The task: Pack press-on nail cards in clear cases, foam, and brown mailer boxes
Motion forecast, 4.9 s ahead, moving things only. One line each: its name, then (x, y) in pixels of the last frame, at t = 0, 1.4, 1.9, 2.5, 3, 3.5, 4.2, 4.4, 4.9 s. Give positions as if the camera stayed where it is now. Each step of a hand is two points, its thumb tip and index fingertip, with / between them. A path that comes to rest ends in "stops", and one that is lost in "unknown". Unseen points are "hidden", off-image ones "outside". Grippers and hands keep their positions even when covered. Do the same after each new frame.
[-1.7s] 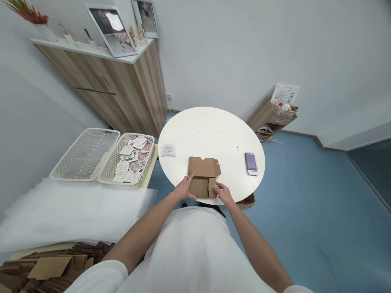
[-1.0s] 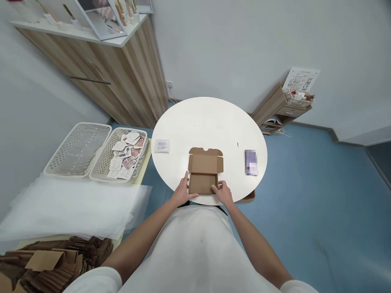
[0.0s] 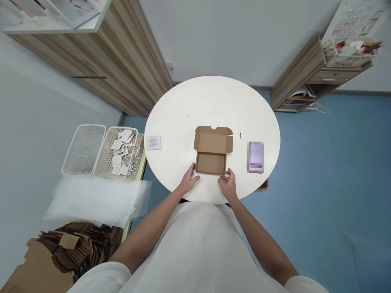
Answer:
brown cardboard mailer box: (212, 154) (212, 151) (212, 151) (214, 153) (211, 153) (210, 168) (210, 175) stops
clear case packed with a nail card: (155, 142) (168, 149) (210, 165) (211, 170) (211, 170) (211, 170) hidden hidden hidden
left hand: (198, 176)/(194, 162) (166, 155)/(167, 151) (205, 173)/(208, 161) (200, 163)/(199, 155) (194, 145)/(198, 147) (183, 160)/(197, 157) (204, 182)/(202, 175) (200, 182)/(198, 171) (201, 190)/(195, 170)
right hand: (221, 179)/(228, 169) (177, 153)/(181, 150) (218, 169)/(216, 162) (227, 158)/(229, 151) (238, 142)/(224, 143) (241, 161)/(226, 160) (220, 181)/(220, 176) (222, 182)/(222, 175) (220, 188)/(226, 170)

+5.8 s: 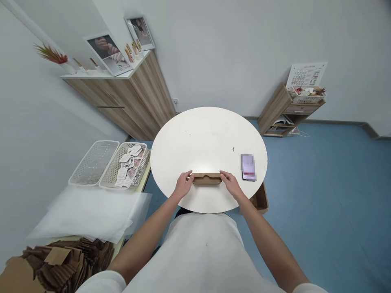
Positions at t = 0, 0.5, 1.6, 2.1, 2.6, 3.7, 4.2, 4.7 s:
brown cardboard mailer box: (206, 179) (206, 179) (249, 210) (276, 205) hidden hidden hidden hidden
left hand: (193, 175)/(193, 171) (195, 180)/(196, 177) (234, 210)/(234, 196) unknown
right hand: (222, 175)/(220, 171) (221, 180)/(220, 175) (263, 215)/(267, 212) (288, 206)/(293, 208) (262, 181)/(262, 176) (172, 186)/(170, 181) (136, 197)/(134, 193) (126, 191)/(125, 188)

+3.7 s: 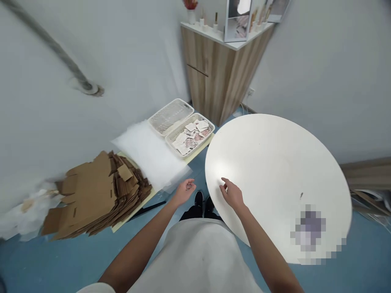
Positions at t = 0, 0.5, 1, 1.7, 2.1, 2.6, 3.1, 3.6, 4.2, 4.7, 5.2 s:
colorful press-on nail card: hidden hidden hidden hidden hidden (177, 143) (196, 173) (245, 207) (271, 212) (269, 210) (248, 193)
left hand: (195, 185)/(194, 181) (169, 175)/(170, 168) (170, 159)/(172, 154) unknown
right hand: (221, 186)/(220, 179) (190, 172)/(188, 167) (184, 161)/(183, 157) (186, 136)/(186, 130) (189, 139)/(189, 134) (178, 149)/(181, 143) (197, 181)/(204, 174) (248, 213)/(247, 217) (268, 224)/(268, 218) (270, 222)/(284, 209) (248, 204)/(258, 191)

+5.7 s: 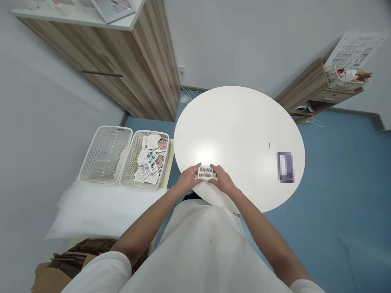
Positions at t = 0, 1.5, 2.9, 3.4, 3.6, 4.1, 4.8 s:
colorful press-on nail card: (205, 173) (195, 168) (186, 155) stops
left hand: (202, 181)/(202, 165) (193, 184)/(194, 172) (185, 172)/(184, 161) (186, 174)/(184, 163) (189, 182)/(187, 171) (189, 203)/(189, 195) (122, 231)/(125, 219)
right hand: (210, 181)/(209, 166) (200, 182)/(199, 174) (190, 172)/(189, 163) (193, 176)/(191, 164) (200, 183)/(197, 169) (200, 196)/(193, 192) (150, 211)/(144, 205)

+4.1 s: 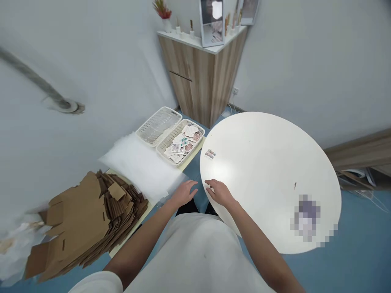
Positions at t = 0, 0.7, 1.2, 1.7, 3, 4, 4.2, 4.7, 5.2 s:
clear hinged case with adhesive strips: hidden hidden hidden hidden (160, 164) (237, 190) (253, 196) (264, 210) (260, 206)
left hand: (197, 189)/(199, 184) (146, 177)/(150, 172) (133, 146)/(137, 138) (139, 141)/(143, 137) (156, 160)/(158, 160) (230, 190)/(226, 189) (243, 204)/(239, 188) (258, 220)/(264, 197) (251, 215)/(258, 196)
right hand: (208, 188)/(204, 182) (169, 175)/(166, 169) (148, 145)/(149, 142) (144, 139)/(144, 140) (165, 168)/(170, 160) (240, 199)/(242, 191) (259, 205)/(259, 197) (272, 220)/(273, 208) (260, 225)/(266, 204)

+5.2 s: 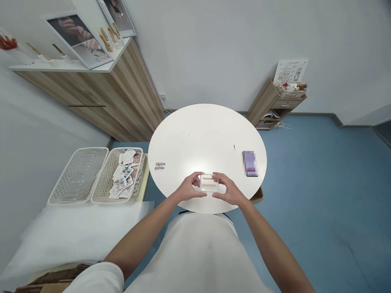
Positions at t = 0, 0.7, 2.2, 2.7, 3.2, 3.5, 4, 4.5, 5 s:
clear hinged case with adhesive strips: (209, 182) (201, 190) (208, 193) (210, 184) (209, 180) (210, 176) (210, 167) stops
left hand: (206, 195)/(206, 176) (198, 203)/(199, 178) (200, 208)/(202, 199) (204, 195)/(202, 189) (203, 196)/(201, 187) (204, 193)/(203, 184) (205, 182)/(205, 174) (203, 183)/(202, 175) (160, 177)/(161, 171)
right hand: (214, 197)/(212, 177) (207, 203)/(205, 187) (217, 188)/(210, 192) (215, 194)/(215, 187) (214, 191)/(216, 184) (215, 189)/(214, 181) (215, 179)/(214, 172) (217, 179)/(217, 173) (188, 176)/(189, 172)

